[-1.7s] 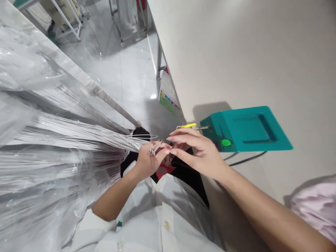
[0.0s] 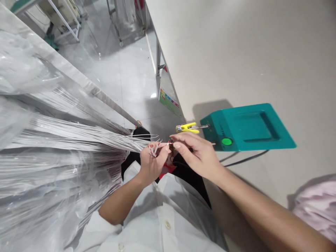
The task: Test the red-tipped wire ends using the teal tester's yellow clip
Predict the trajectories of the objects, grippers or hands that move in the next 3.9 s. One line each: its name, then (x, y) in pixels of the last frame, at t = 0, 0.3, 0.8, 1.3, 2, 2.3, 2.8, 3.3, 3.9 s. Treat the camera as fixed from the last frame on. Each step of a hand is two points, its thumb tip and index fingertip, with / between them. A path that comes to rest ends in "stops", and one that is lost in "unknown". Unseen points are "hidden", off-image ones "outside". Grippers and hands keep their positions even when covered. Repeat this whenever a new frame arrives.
bunch of red-tipped white wires: (155, 150) (157, 152) (158, 154) (156, 148) (160, 135) (163, 134) (164, 135) (153, 138) (158, 148)
left hand: (169, 147)/(169, 149) (169, 150)/(171, 151) (166, 150)/(170, 147) (169, 147)/(169, 146) (177, 133)/(176, 124) (178, 134)/(177, 124) (177, 135)/(178, 125) (169, 136)/(167, 124) (176, 149)/(176, 135)
right hand: (177, 143)/(172, 142) (175, 148)/(172, 147) (172, 145)/(173, 150) (180, 146)/(177, 144) (196, 126)/(200, 131) (198, 125)/(201, 131) (193, 130)/(191, 122) (187, 136)/(184, 124) (176, 142)/(172, 145)

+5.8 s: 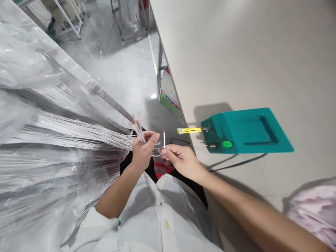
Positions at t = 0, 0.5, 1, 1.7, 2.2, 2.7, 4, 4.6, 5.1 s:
bunch of red-tipped white wires: (143, 138) (146, 140) (156, 144) (148, 140) (154, 145) (150, 147) (152, 147) (159, 155) (160, 153)
left hand: (158, 134)/(157, 135) (166, 142)/(164, 142) (170, 151)/(170, 150) (165, 144)/(163, 151) (170, 153)/(169, 156) (169, 152)/(172, 153) (164, 145)/(165, 146) (164, 152)/(169, 151) (166, 150)/(169, 147)
right hand: (163, 150)/(161, 157) (175, 144)/(170, 143) (174, 149)/(174, 150) (177, 148)/(171, 147) (172, 151)/(169, 153) (171, 149)/(169, 148) (175, 148)/(170, 142) (173, 148)/(172, 152) (176, 142)/(173, 148)

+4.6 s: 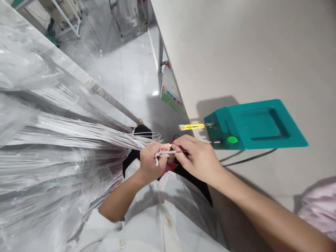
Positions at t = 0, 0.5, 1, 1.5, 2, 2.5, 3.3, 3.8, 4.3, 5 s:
bunch of red-tipped white wires: (160, 153) (161, 150) (163, 148) (161, 133) (164, 129) (169, 129) (171, 130) (163, 129) (159, 140) (160, 148)
left hand: (166, 150)/(171, 149) (167, 147)/(170, 144) (173, 151)/(168, 151) (175, 137)/(176, 128) (182, 134)/(177, 122) (182, 134)/(179, 123) (181, 134)/(182, 124) (173, 134)/(173, 124) (173, 142)/(174, 136) (170, 142)/(173, 142)
right hand: (174, 146)/(173, 149) (177, 140)/(175, 145) (180, 146)/(176, 148) (203, 130)/(194, 125) (196, 125)/(201, 127) (197, 124)/(203, 128) (193, 130)/(194, 124) (190, 132)/(190, 121) (179, 141)/(177, 136) (179, 139)/(178, 142)

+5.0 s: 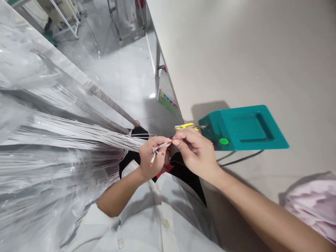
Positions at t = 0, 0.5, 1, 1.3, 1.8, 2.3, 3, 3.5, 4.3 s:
bunch of red-tipped white wires: (157, 149) (157, 142) (160, 133) (160, 127) (166, 128) (150, 134) (152, 144) (164, 143) (155, 143)
left hand: (166, 143)/(169, 143) (168, 140)/(168, 141) (174, 138)/(174, 129) (176, 133)/(174, 124) (179, 134)/(176, 125) (168, 137)/(164, 125) (167, 148)/(166, 137) (171, 149)/(172, 152) (165, 142)/(168, 142)
right hand: (175, 140)/(174, 143) (185, 137)/(182, 130) (196, 129)/(190, 129) (192, 129)/(195, 130) (191, 129)/(192, 126) (182, 138)/(178, 129) (168, 143)/(165, 145) (166, 146)/(162, 146) (166, 147)/(162, 150)

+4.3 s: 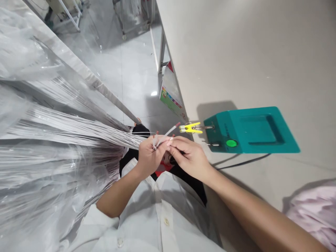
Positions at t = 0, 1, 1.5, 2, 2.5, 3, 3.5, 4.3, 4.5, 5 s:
bunch of red-tipped white wires: (159, 142) (152, 141) (150, 144) (158, 150) (158, 150) (157, 153) (155, 145) (151, 147) (148, 145) (156, 150)
left hand: (169, 141)/(173, 142) (170, 145)/(165, 152) (166, 146)/(165, 150) (168, 147)/(165, 151) (169, 147)/(165, 150) (168, 152)/(168, 154) (172, 148)/(172, 149) (167, 143)/(167, 146) (166, 141)/(165, 145) (171, 146)/(170, 150)
right hand: (171, 146)/(166, 150) (179, 143)/(173, 142) (175, 141)/(172, 142) (172, 141)/(172, 148) (171, 142)/(173, 147) (173, 150)/(171, 152) (173, 147)/(171, 146) (174, 148)/(171, 149) (179, 141)/(174, 142) (175, 147)/(171, 149)

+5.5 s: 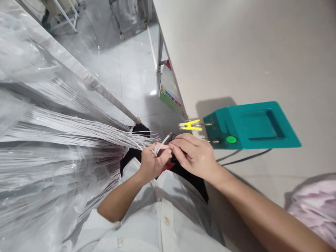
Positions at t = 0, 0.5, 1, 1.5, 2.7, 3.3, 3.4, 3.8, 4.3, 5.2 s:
bunch of red-tipped white wires: (159, 148) (151, 148) (148, 150) (149, 146) (157, 149) (158, 153) (158, 152) (160, 148) (160, 133) (166, 131)
left hand: (172, 150)/(171, 152) (168, 145)/(167, 149) (167, 146)/(166, 150) (164, 146)/(166, 151) (162, 146)/(166, 149) (163, 148)/(167, 146) (163, 149)/(167, 146) (166, 149)/(168, 151) (172, 136)/(173, 125) (181, 132)/(178, 122)
right hand: (173, 144)/(169, 147) (175, 142)/(170, 141) (172, 144)/(169, 138) (171, 144)/(165, 143) (165, 142)/(165, 145) (171, 137)/(168, 142) (170, 140)/(167, 139) (171, 146)/(170, 148) (199, 128)/(192, 122) (199, 124)/(199, 125)

